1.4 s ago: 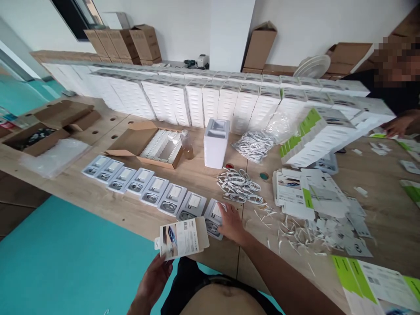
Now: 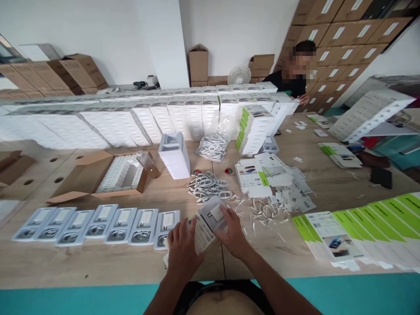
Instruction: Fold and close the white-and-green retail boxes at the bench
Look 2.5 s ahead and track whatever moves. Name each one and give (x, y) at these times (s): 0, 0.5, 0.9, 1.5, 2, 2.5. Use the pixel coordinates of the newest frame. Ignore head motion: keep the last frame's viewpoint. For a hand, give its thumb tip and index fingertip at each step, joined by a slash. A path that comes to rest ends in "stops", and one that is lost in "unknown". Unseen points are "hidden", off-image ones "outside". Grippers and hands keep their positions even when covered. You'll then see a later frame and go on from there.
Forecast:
white-and-green retail box: (196, 236) (216, 207) (234, 235) (203, 241) (206, 247) (205, 248)
left hand: (200, 247)/(194, 218) (217, 224)/(195, 197) (219, 209)/(216, 195) (205, 206)/(209, 202) (207, 216)/(211, 196) (209, 218)/(216, 205)
right hand: (222, 229)/(224, 206) (227, 216)/(241, 193) (253, 206)/(247, 197) (229, 205)/(226, 202) (224, 216)/(225, 218) (224, 220)/(223, 224)

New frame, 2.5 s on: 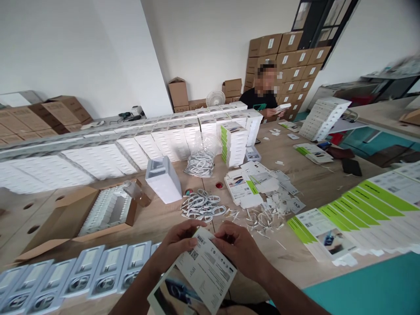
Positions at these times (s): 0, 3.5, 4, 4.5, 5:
white-and-green retail box: (196, 276) (331, 227) stops
white-and-green retail box: (243, 186) (243, 184) (231, 230) (228, 249) (224, 268)
right hand: (212, 240)/(213, 245) (251, 187)/(254, 186) (248, 223)/(246, 226) (243, 219)/(240, 216) (244, 243)/(240, 244)

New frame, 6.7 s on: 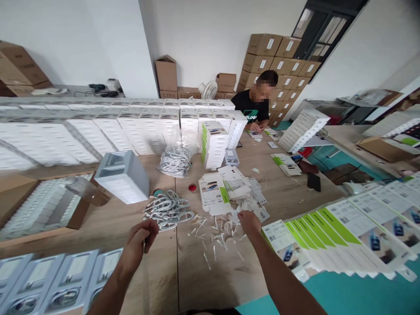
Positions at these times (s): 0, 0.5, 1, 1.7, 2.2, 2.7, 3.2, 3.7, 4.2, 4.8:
white-and-green retail box: (157, 291) outside outside outside outside outside (153, 313) (168, 292) (188, 275) (193, 285)
small white hang tab: hidden (195, 236) (190, 251) (188, 252) (188, 252) (185, 251) (182, 242) (200, 228) (200, 222) (190, 239)
left hand: (151, 233)/(155, 236) (194, 242)/(192, 259) (187, 261)/(191, 275) (184, 258)/(185, 273) (185, 258)/(186, 270) (177, 251)/(177, 266) (175, 242)/(176, 257) (178, 224)/(179, 237) (188, 235)/(187, 235) (181, 243)/(188, 228)
right hand: (241, 214)/(240, 216) (203, 245)/(195, 240) (194, 256)/(189, 262) (195, 249)/(193, 254) (193, 254)/(189, 265) (210, 239)/(207, 243) (219, 235)/(215, 234) (203, 233)/(201, 233) (207, 223)/(206, 222) (208, 243)/(196, 246)

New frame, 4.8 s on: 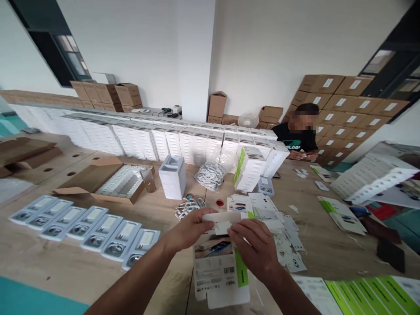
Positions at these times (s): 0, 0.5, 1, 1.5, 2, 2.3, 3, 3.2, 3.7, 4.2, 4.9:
white-and-green retail box: (220, 261) (216, 259) (214, 243) (215, 246) (215, 253) (203, 245) (202, 243) (206, 242) (208, 243) (208, 248) (198, 252)
left hand: (217, 226)/(222, 219) (212, 226)/(219, 219) (216, 234)/(219, 223) (216, 233)/(223, 224) (217, 225)/(226, 221) (187, 208)/(211, 208) (199, 238)/(214, 232) (203, 230)/(211, 226) (205, 220)/(195, 205) (196, 225)/(196, 218) (201, 225)/(203, 225)
right hand: (236, 238)/(226, 233) (232, 236)/(223, 230) (229, 230)/(229, 210) (233, 227)/(229, 215) (229, 221)/(230, 221) (230, 213)/(231, 214) (215, 228)/(221, 226) (222, 229)/(218, 223) (224, 230)/(217, 224) (226, 232)/(222, 226) (221, 224)/(220, 232)

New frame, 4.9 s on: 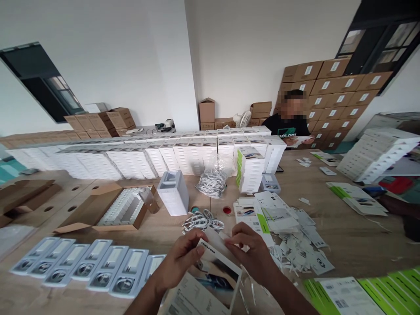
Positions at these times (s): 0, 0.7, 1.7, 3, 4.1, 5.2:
white-and-green retail box: (207, 280) (207, 289) outside (97, 280) (132, 252) (76, 295)
left hand: (205, 248)/(209, 246) (209, 251)/(214, 242) (192, 305)/(197, 292) (75, 301)/(86, 289) (111, 275)/(124, 256) (86, 259)/(100, 251)
right hand: (228, 241)/(228, 250) (224, 251)/(226, 260) (203, 285)/(202, 297) unknown

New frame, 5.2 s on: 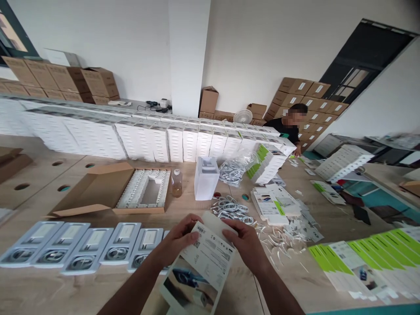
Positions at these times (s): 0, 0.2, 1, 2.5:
white-and-green retail box: (199, 267) (197, 266) (197, 268) (296, 249)
left hand: (199, 234)/(202, 227) (199, 234)/(202, 227) (201, 237)/(207, 220) (290, 240)/(275, 231)
right hand: (225, 229)/(222, 219) (222, 230)/(220, 230) (213, 232)/(216, 237) (304, 285)/(311, 248)

